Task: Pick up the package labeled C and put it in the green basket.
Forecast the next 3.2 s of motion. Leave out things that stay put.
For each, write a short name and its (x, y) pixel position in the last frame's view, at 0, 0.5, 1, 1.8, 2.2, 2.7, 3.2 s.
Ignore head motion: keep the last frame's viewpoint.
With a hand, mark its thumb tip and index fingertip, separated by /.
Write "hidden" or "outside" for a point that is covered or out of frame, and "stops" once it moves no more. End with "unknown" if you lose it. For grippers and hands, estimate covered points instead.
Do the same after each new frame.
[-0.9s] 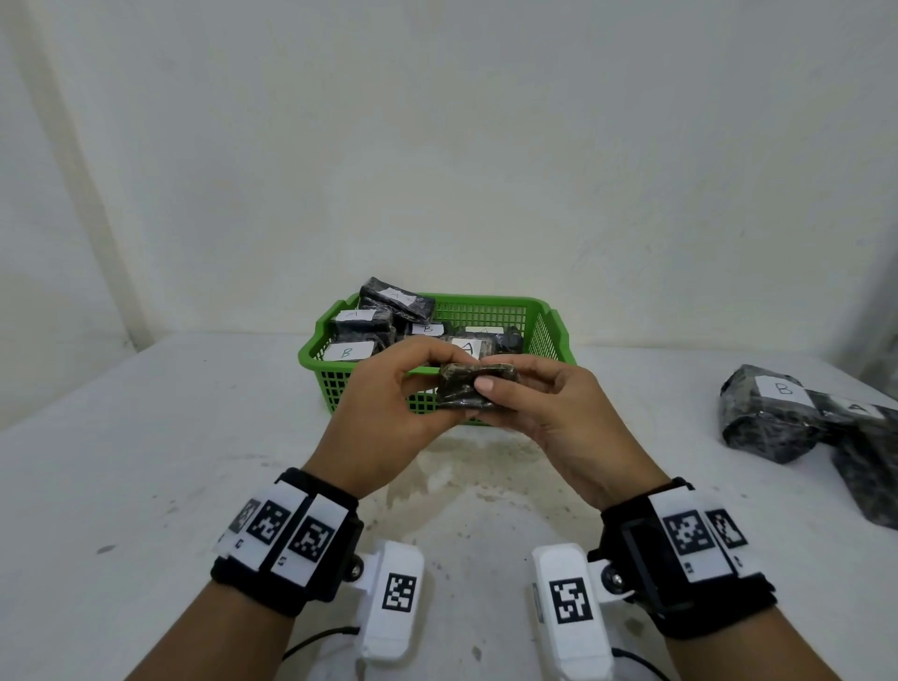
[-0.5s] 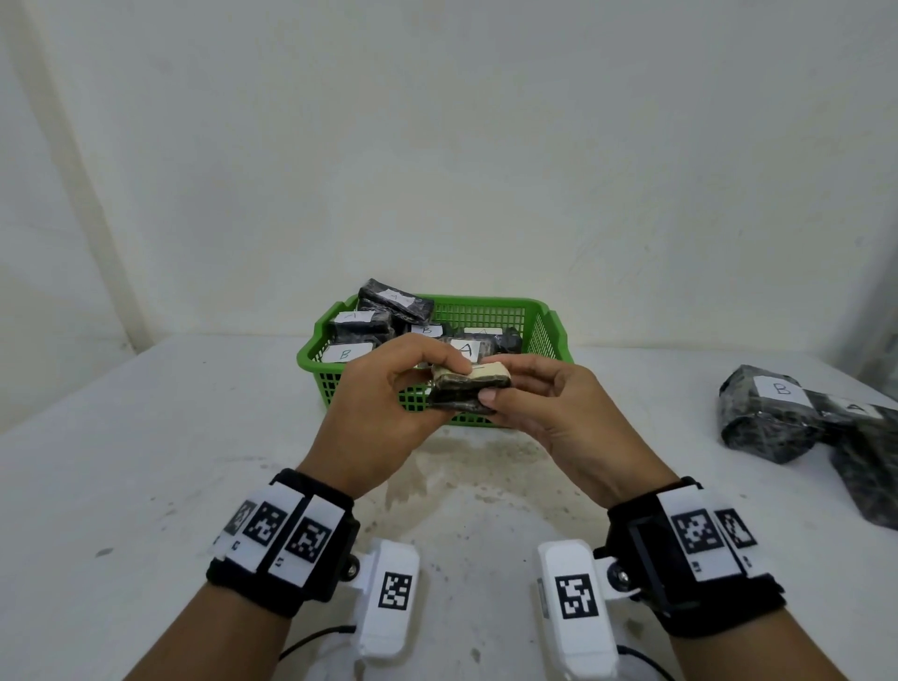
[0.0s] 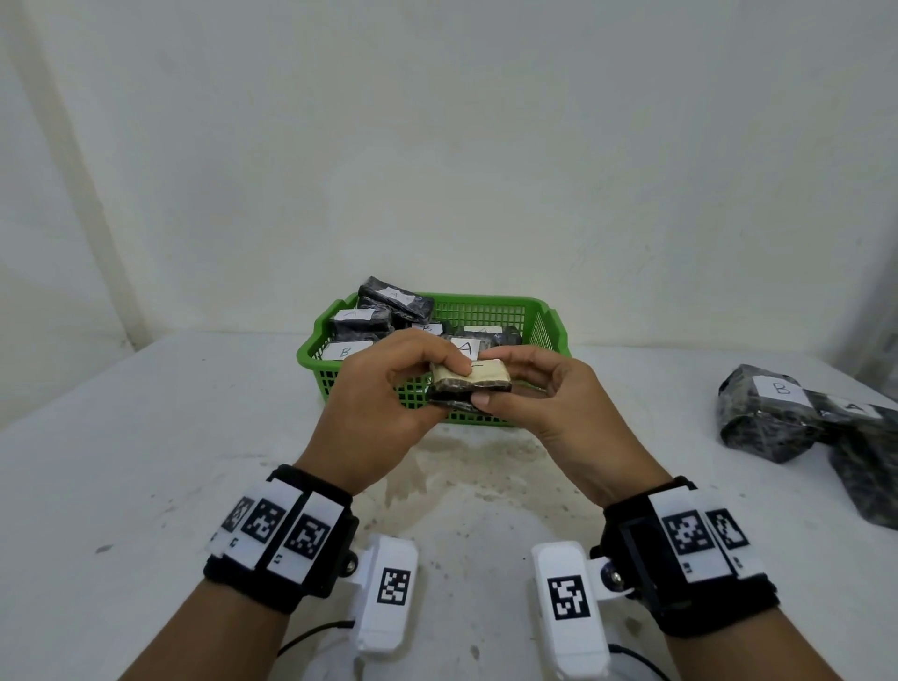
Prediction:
small dark package with cream label C: (470, 382) (486, 380) (483, 389) (409, 338) (416, 333) (425, 333) (414, 338)
left hand: (453, 406)/(461, 371) (477, 402)/(467, 337) (452, 363)/(455, 348) (326, 334)/(325, 344) (319, 332)/(325, 346) (320, 322)/(331, 338) (321, 320)/(330, 336)
right hand: (478, 405)/(485, 357) (493, 393)/(495, 356) (488, 378)/(490, 366) (407, 330)/(422, 327) (408, 327)/(425, 334) (423, 331)/(442, 338) (411, 339)/(431, 345)

